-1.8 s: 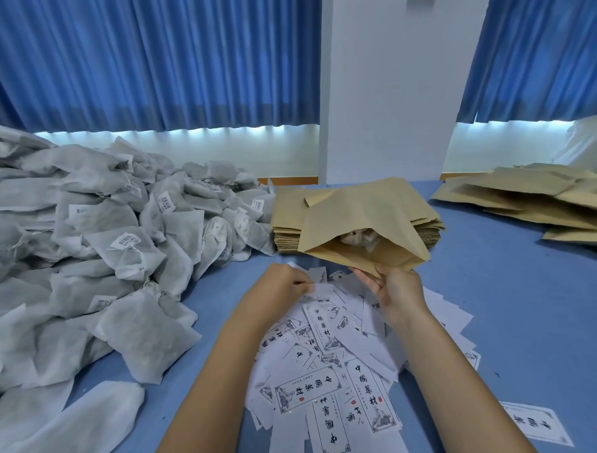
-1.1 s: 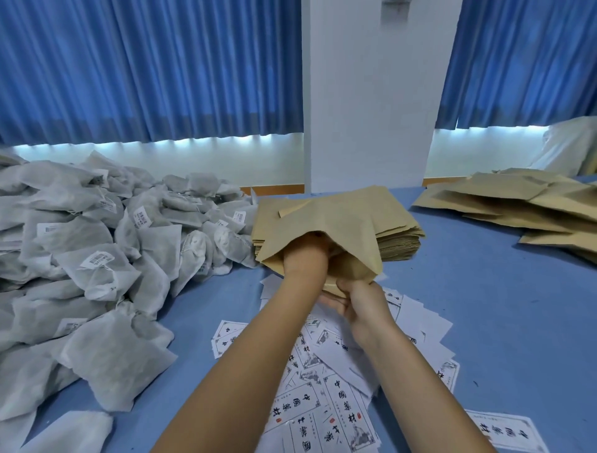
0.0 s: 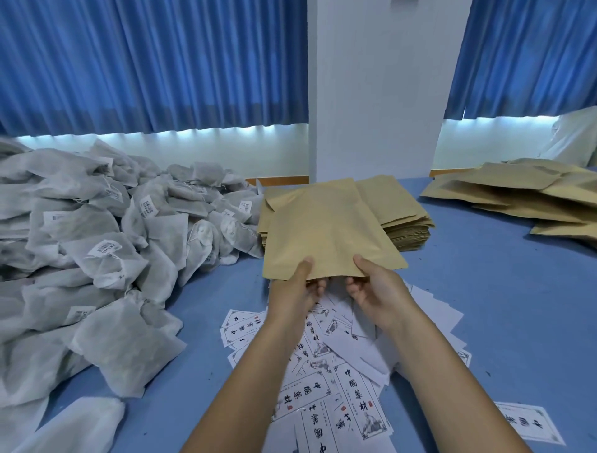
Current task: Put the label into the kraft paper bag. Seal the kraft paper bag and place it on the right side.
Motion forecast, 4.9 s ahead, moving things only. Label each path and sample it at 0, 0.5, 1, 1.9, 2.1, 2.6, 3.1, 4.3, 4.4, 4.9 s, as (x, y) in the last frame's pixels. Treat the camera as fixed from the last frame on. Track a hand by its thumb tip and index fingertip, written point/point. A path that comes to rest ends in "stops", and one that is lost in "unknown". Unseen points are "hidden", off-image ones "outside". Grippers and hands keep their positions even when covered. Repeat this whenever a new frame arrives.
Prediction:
kraft paper bag: (326, 231) (312, 230) (311, 230) (310, 233) (313, 234) (334, 233) (338, 234) (339, 237) (334, 235) (329, 235)
left hand: (312, 257)/(312, 262) (298, 259)/(294, 257) (297, 261)/(295, 261) (310, 267)/(302, 261) (311, 267)/(304, 259) (301, 266)/(301, 270) (302, 265)/(307, 270) (299, 263)/(312, 280) (293, 261)/(307, 277) (288, 260)/(305, 279)
right hand: (351, 257)/(349, 259) (360, 266)/(362, 269) (365, 259)/(364, 269) (337, 264)/(340, 261) (340, 266)/(343, 262) (344, 266)/(350, 262) (330, 264)/(328, 272) (335, 267)/(340, 259) (336, 266)/(340, 262) (340, 266)/(346, 262)

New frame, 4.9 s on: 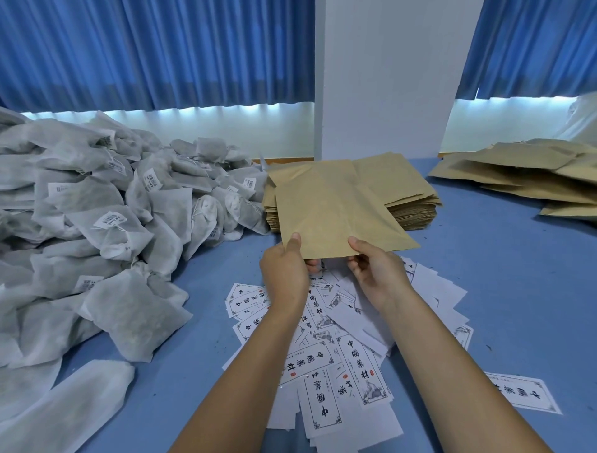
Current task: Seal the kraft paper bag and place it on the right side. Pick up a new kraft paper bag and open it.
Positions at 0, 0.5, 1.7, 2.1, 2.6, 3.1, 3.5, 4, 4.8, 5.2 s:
kraft paper bag: (335, 210) (333, 210) (333, 210) (323, 212) (324, 210) (507, 218) outside outside outside hidden
kraft paper bag: (382, 177) (382, 177) (382, 177) (382, 177) (382, 177) (382, 177) (382, 177) (382, 177) (405, 176) (290, 177)
left hand: (292, 234)/(310, 253) (291, 236)/(307, 254) (290, 238)/(301, 249) (329, 242)/(326, 244) (300, 250)/(304, 236) (500, 267)/(496, 256) outside outside (333, 241)/(347, 229) (306, 242)/(322, 221)
right hand: (344, 242)/(351, 238) (352, 243)/(359, 238) (370, 241)/(380, 245) (366, 243)/(366, 246) (363, 251)/(358, 253) (590, 307)/(576, 304) outside outside (436, 232)/(416, 240) (336, 230)/(329, 224)

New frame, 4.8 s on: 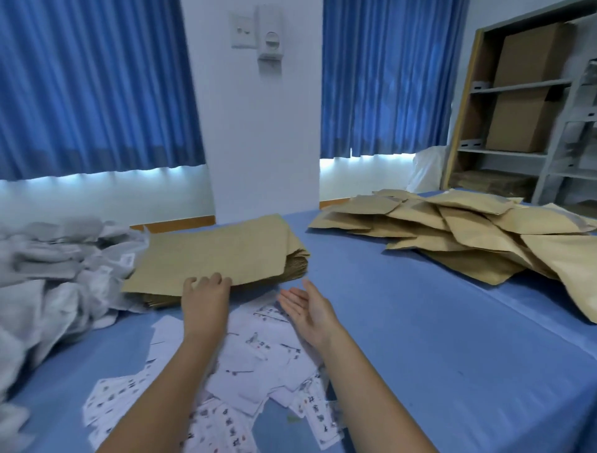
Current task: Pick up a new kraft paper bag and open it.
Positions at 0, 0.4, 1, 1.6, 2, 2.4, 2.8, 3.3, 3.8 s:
kraft paper bag: (215, 257) (133, 275) (111, 284) (111, 282) (111, 269) (160, 285) (150, 277) (149, 287) (135, 279)
left hand: (210, 307)/(224, 293) (177, 315)/(193, 291) (181, 315)/(185, 310) (173, 324)/(191, 311) (160, 314)/(175, 307) (163, 319)/(179, 305) (158, 312)/(164, 315) (163, 321)/(187, 299) (121, 311)/(131, 297)
right hand: (298, 282)/(286, 291) (209, 297)/(203, 292) (198, 297)/(193, 296) (196, 300)/(194, 307) (183, 295)/(174, 305) (196, 306)/(176, 319) (182, 309)/(181, 337) (209, 315)/(196, 313) (221, 316)/(211, 307)

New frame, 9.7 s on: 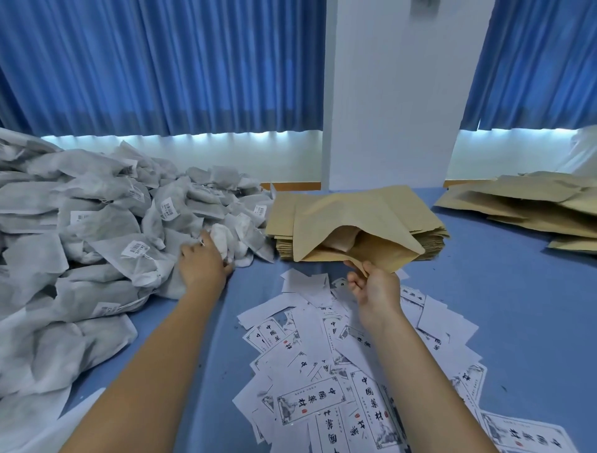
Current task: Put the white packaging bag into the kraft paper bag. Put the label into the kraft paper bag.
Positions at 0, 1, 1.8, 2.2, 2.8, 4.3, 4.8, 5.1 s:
kraft paper bag: (353, 229) (351, 225) (350, 229) (348, 231) (349, 228) (329, 233) (320, 238) (308, 238)
crumpled white sachet: (219, 243) (373, 258) hidden hidden hidden hidden hidden hidden
white printed paper label: hidden hidden (307, 282) (308, 283) (373, 260) hidden hidden hidden
left hand: (233, 261)/(200, 231) (352, 261)/(351, 251) (325, 328)/(307, 315) (318, 331)/(299, 291) (341, 263)/(343, 269) (337, 274)/(339, 276) (299, 262)/(301, 261) (290, 261)/(294, 266)
right hand: (363, 265)/(352, 261) (356, 269)/(353, 265) (360, 264)/(351, 257) (357, 269)/(351, 263) (357, 274)/(352, 260) (350, 247)/(328, 258) (344, 263)/(338, 262) (360, 265)/(360, 268)

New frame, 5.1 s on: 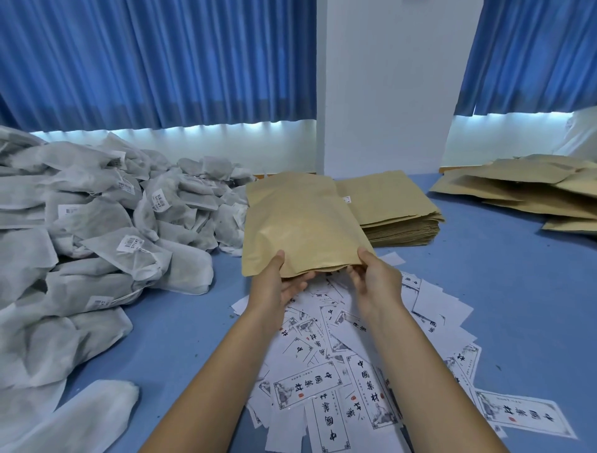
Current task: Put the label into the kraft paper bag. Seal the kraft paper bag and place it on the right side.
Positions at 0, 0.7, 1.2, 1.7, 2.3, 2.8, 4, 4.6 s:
kraft paper bag: (301, 225) (306, 226) (305, 226) (305, 226) (306, 225) (309, 227) (338, 227) (335, 226)
left hand: (284, 249)/(288, 254) (294, 254)/(294, 256) (289, 254)/(288, 256) (289, 254)/(290, 258) (291, 252)/(290, 257) (297, 255)/(297, 255) (311, 273)/(312, 281) (306, 265)/(309, 271)
right hand: (355, 251)/(354, 254) (348, 254)/(353, 258) (356, 254)/(361, 259) (344, 255)/(353, 259) (340, 260)/(349, 261) (335, 262)/(346, 259) (310, 271)/(311, 273) (324, 263)/(332, 260)

